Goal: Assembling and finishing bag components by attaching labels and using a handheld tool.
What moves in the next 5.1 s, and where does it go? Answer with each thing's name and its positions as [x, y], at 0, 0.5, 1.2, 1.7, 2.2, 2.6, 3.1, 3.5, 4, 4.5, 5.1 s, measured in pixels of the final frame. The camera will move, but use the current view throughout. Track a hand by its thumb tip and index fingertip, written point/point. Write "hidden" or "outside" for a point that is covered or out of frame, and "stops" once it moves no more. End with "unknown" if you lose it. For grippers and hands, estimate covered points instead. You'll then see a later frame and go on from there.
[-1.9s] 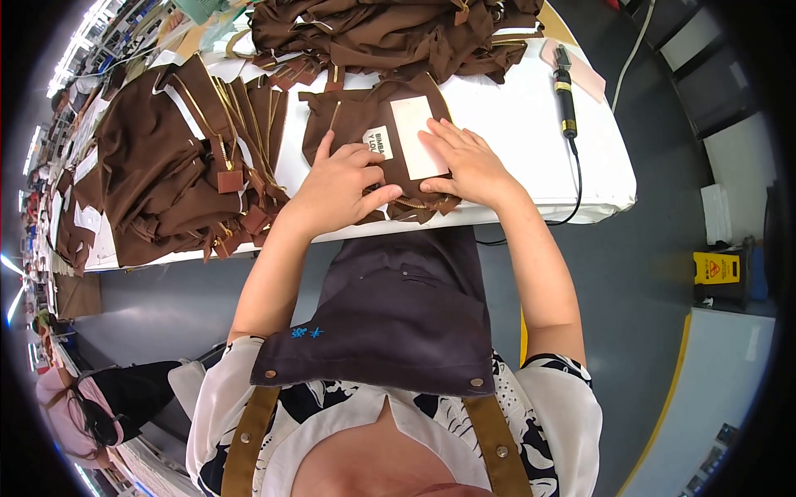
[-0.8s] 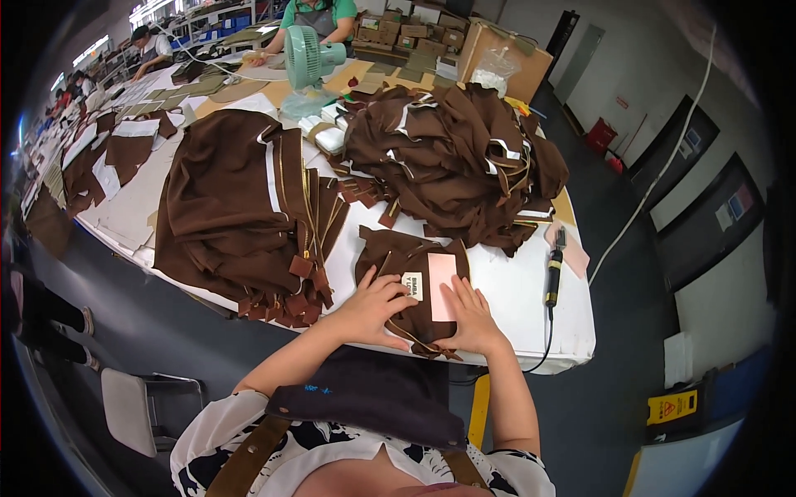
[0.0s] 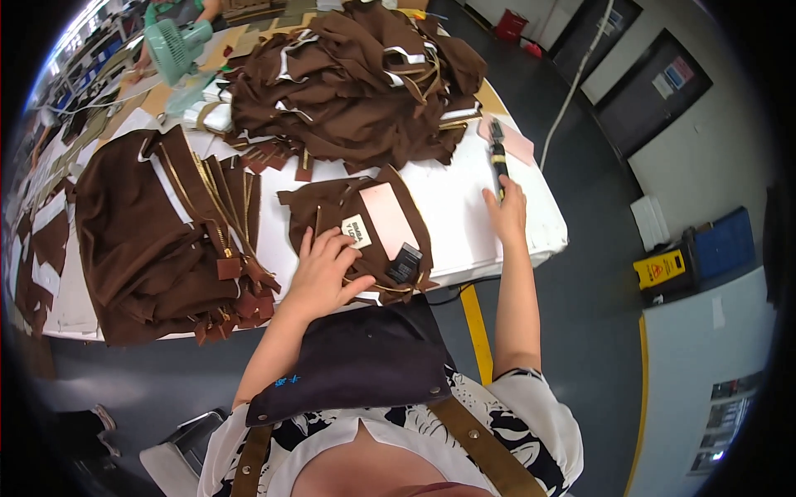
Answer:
corded mini iron with black handle: [499, 158] [504, 159] [427, 221] [438, 267] [422, 291] [406, 253] [403, 251] [441, 296] [431, 296] [409, 250] [410, 256]
left hand: [371, 282]/[355, 256] [380, 285]/[367, 258] [391, 300]/[396, 247] [380, 294]/[399, 286] [382, 296]/[397, 288] [381, 297]/[397, 289] [379, 296]/[396, 287] [377, 297]/[393, 288] stops
right hand: [480, 195]/[497, 178] [505, 183]/[515, 177] [441, 250]/[422, 250] [451, 299]/[450, 299] [432, 325]/[446, 318] [420, 284]/[441, 287] [417, 282]/[436, 282] [461, 326]/[482, 321] [445, 328]/[464, 321] [424, 277]/[444, 280] [422, 286]/[441, 287]

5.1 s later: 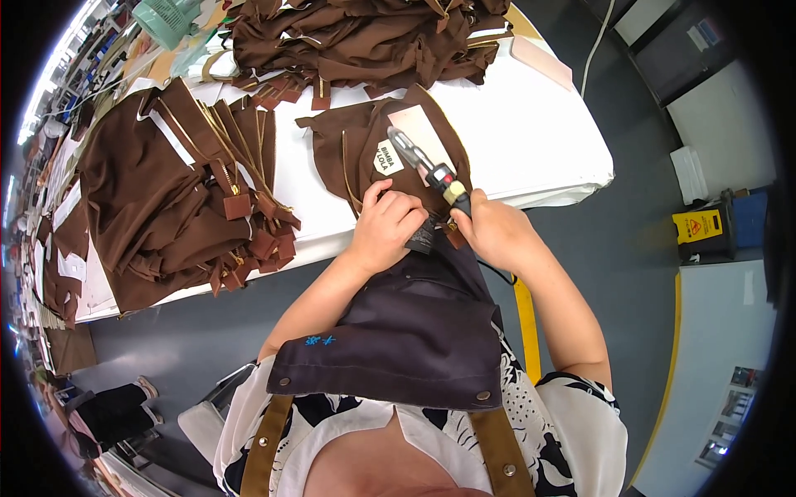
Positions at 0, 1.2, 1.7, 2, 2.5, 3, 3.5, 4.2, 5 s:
brown zippered bag lining with label: [388, 159] [390, 160] [386, 163] [388, 167] [395, 159] [420, 165] [413, 169] [366, 85] [161, 174]
pink card: [422, 138] [422, 138] [422, 138] [422, 138] [422, 138] [421, 134] [420, 131] [472, 96] [460, 117]
corded mini iron with black handle: [442, 178] [437, 160] [473, 207] [565, 104] [541, 91] stops
left hand: [413, 229]/[421, 219] [415, 230]/[419, 219] [415, 234]/[419, 218] [415, 246]/[427, 220] [358, 169]/[322, 142] [405, 122]/[369, 123] [379, 131]/[368, 128] [322, 35]/[309, 41] [88, 168]/[51, 177]
right hand: [457, 213]/[479, 214] [456, 193]/[479, 198] [498, 234]/[518, 227] [566, 138]/[574, 145] [475, 107]/[474, 104] [436, 134]/[442, 109] [422, 140]/[433, 108] [499, 86]/[488, 81] [464, 91]/[474, 84]

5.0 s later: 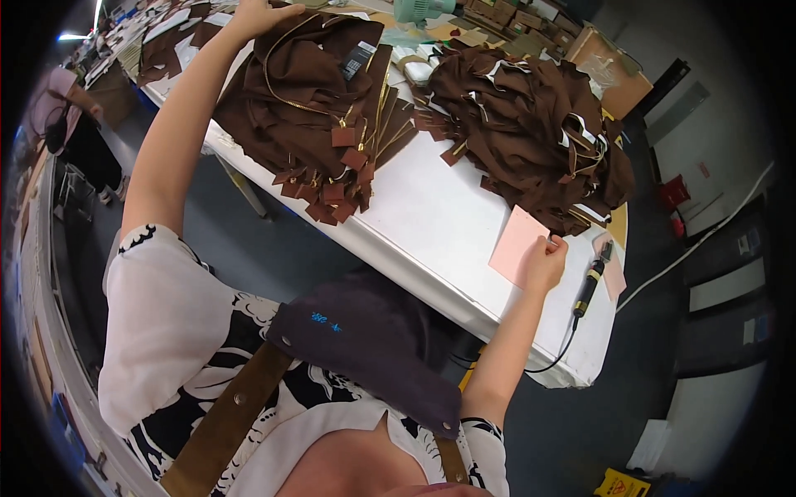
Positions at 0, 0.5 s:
brown zippered bag lining with label: [317, 81] [316, 121]
left hand: [281, 18]/outside [297, 38]/[294, 34]

